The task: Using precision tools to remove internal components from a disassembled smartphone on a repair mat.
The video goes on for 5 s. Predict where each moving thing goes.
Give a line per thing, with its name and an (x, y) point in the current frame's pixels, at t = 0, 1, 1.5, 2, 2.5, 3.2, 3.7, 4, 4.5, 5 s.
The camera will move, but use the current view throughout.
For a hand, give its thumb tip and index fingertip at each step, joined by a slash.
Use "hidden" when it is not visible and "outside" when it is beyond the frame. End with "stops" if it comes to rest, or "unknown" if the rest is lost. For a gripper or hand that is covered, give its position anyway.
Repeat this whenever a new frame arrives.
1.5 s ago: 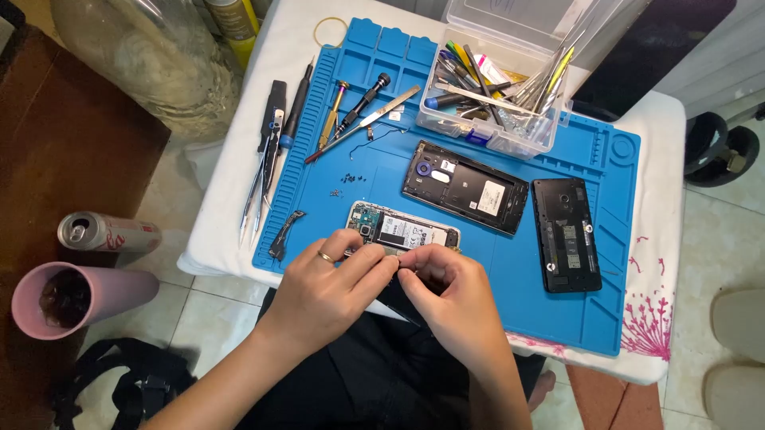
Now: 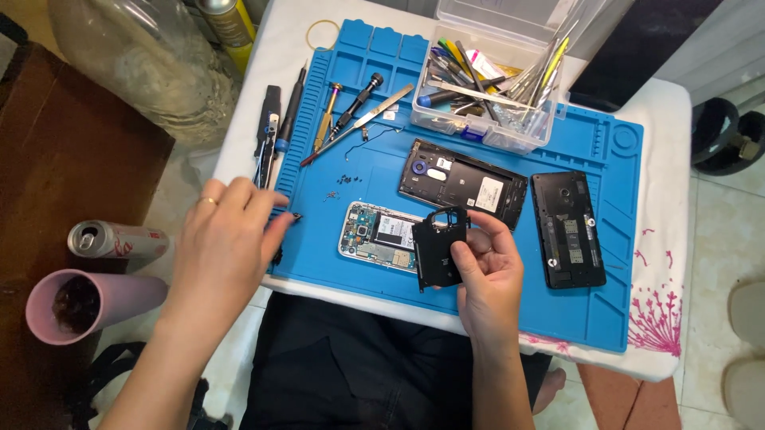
black plastic inner cover plate: (440, 248) (413, 251) (422, 256) (407, 238) (389, 140) (355, 166) (427, 173) (419, 173) stops
black phone with purple lens and white label: (463, 183) (463, 183) (463, 183) (463, 183) (463, 183) (477, 185) (622, 167) (603, 146) (600, 141) (606, 144)
left hand: (286, 220)/(277, 207) (307, 235)/(309, 221) (431, 246)/(433, 240) (406, 247)/(408, 206) (391, 145)/(385, 100) (354, 175)/(342, 128) (422, 172)/(419, 147) (364, 186)/(371, 171) (324, 218)/(338, 214) (325, 196)/(345, 198)
right hand: (456, 243)/(469, 217) (428, 256)/(440, 221) (437, 245)/(443, 220) (439, 250)/(456, 213) (458, 220)/(469, 172) (469, 227)/(497, 142) (597, 204)/(655, 153) (589, 181)/(624, 127) (593, 170)/(608, 135) (455, 232)/(441, 220)

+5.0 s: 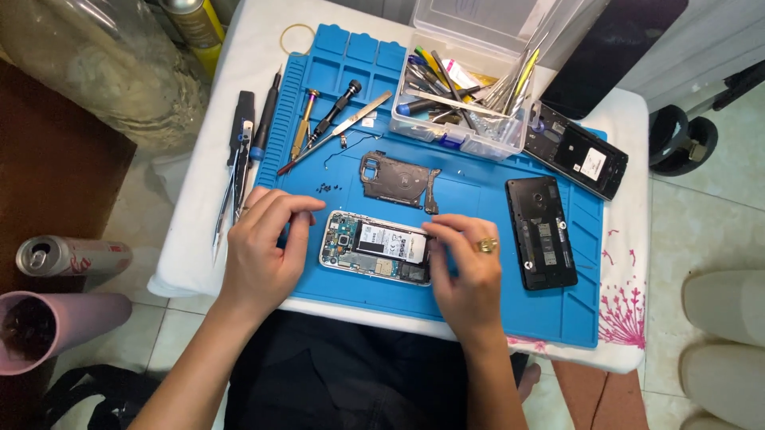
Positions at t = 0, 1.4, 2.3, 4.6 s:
small black L-shaped speaker module: (415, 271) (415, 271) (430, 270) (459, 200)
left hand: (305, 207)/(326, 209) (362, 277)/(364, 225) (418, 264)/(427, 256) (309, 216)/(325, 215)
right hand: (437, 239)/(423, 227) (386, 288)/(413, 262) (391, 280)/(444, 225) unknown

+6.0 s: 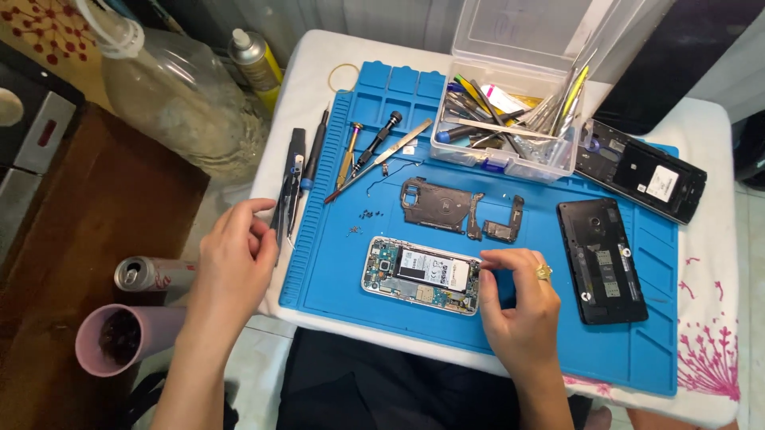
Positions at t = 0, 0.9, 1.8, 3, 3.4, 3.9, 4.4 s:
metal tweezers with label: (292, 197) (280, 188) (297, 271) (299, 235) (278, 214) (290, 227) (290, 227)
black iFixit pry tool: (295, 155) (295, 155) (295, 155) (295, 155) (295, 155) (298, 157) (273, 149)
left hand: (267, 235)/(272, 211) (287, 213)/(266, 176) (288, 283)/(302, 264) (310, 239)/(308, 232) (285, 219)/(271, 213) (303, 151)/(289, 156) (257, 136)/(245, 144)
right hand: (487, 271)/(485, 258) (482, 270)/(479, 261) (447, 287)/(457, 260) (426, 313)/(447, 256) stops

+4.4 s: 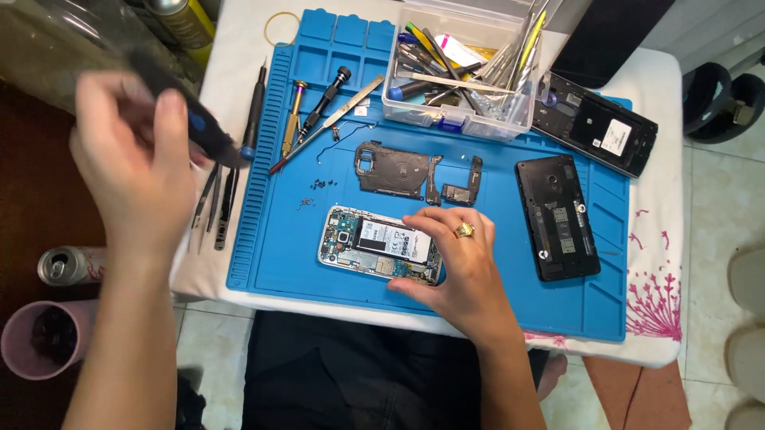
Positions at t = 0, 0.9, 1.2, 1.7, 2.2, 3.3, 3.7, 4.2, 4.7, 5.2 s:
black iFixit pry tool: (189, 111) (353, 240) (361, 243) (371, 267) (374, 215) (380, 171) (379, 173) (346, 180) (255, 205) (262, 209)
phone battery with white label: (392, 240) (392, 240) (392, 240) (392, 240) (392, 240) (392, 250) (393, 253) (394, 253) (392, 258) (395, 245)
left hand: (172, 97)/(158, 107) (359, 249)/(356, 228) (359, 247)/(365, 231) (374, 259)/(380, 258) (372, 228)/(376, 214) (373, 189)/(380, 169) (377, 192)/(383, 172) (354, 199)/(347, 182) (276, 214)/(263, 200) (282, 217)/(272, 200)
right hand: (387, 287)/(407, 221) (389, 289)/(410, 233) (388, 289)/(409, 235) (396, 284)/(409, 246) (397, 284)/(417, 257) (396, 284)/(417, 259) (394, 280)/(401, 234) (397, 266)/(411, 255) (399, 263)/(407, 260) (408, 251)/(405, 249)

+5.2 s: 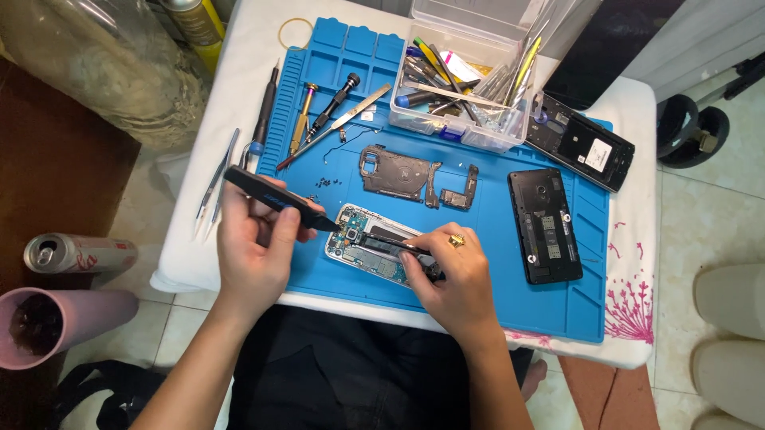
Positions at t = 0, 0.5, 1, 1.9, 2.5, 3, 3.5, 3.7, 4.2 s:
black iFixit pry tool: (279, 199) (297, 208) (300, 202) (282, 196) (283, 197) (281, 198) (273, 202) (265, 214) (268, 213)
phone battery with white label: (396, 244) (396, 243) (396, 242) (459, 199) (426, 178) stops
left hand: (294, 209)/(285, 193) (316, 218)/(296, 185) (314, 216)/(292, 173) (294, 204)/(267, 162) (298, 209)/(272, 166) (296, 208)/(270, 167) (287, 207)/(264, 168) (277, 199)/(270, 170) (281, 199)/(278, 172)
right hand: (409, 249)/(407, 247) (407, 248)/(405, 243) (407, 248)/(405, 243) (457, 213)/(463, 199) (445, 182)/(451, 161) (381, 288)/(388, 231) (398, 279)/(399, 227) (432, 217)/(438, 191) (434, 201)/(441, 173)

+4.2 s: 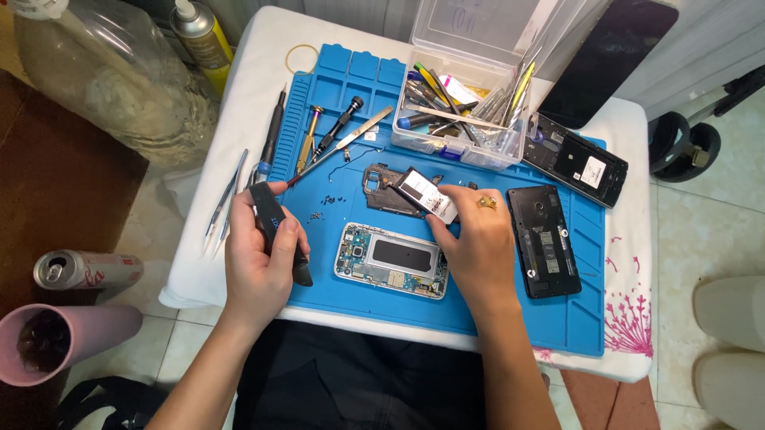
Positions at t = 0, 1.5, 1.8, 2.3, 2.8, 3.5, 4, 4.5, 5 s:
black iFixit pry tool: (276, 229) (320, 312) (282, 242) (311, 264) (314, 265) (323, 279) (331, 288) (334, 287) (338, 290)
phone battery with white label: (428, 196) (400, 304) (405, 254) (399, 250) stops
left hand: (289, 216)/(286, 190) (348, 313)/(357, 296) (303, 236)/(324, 223) (319, 242)/(330, 234) (320, 242)/(331, 234) (320, 252)/(338, 255) (303, 270)/(346, 260) (306, 272)/(346, 260) (322, 260)/(346, 261)
right hand: (435, 216)/(442, 189) (412, 328)/(435, 318) (419, 277)/(437, 264) (412, 273)/(425, 263) (411, 274)/(426, 268) (410, 274)/(421, 260) stops

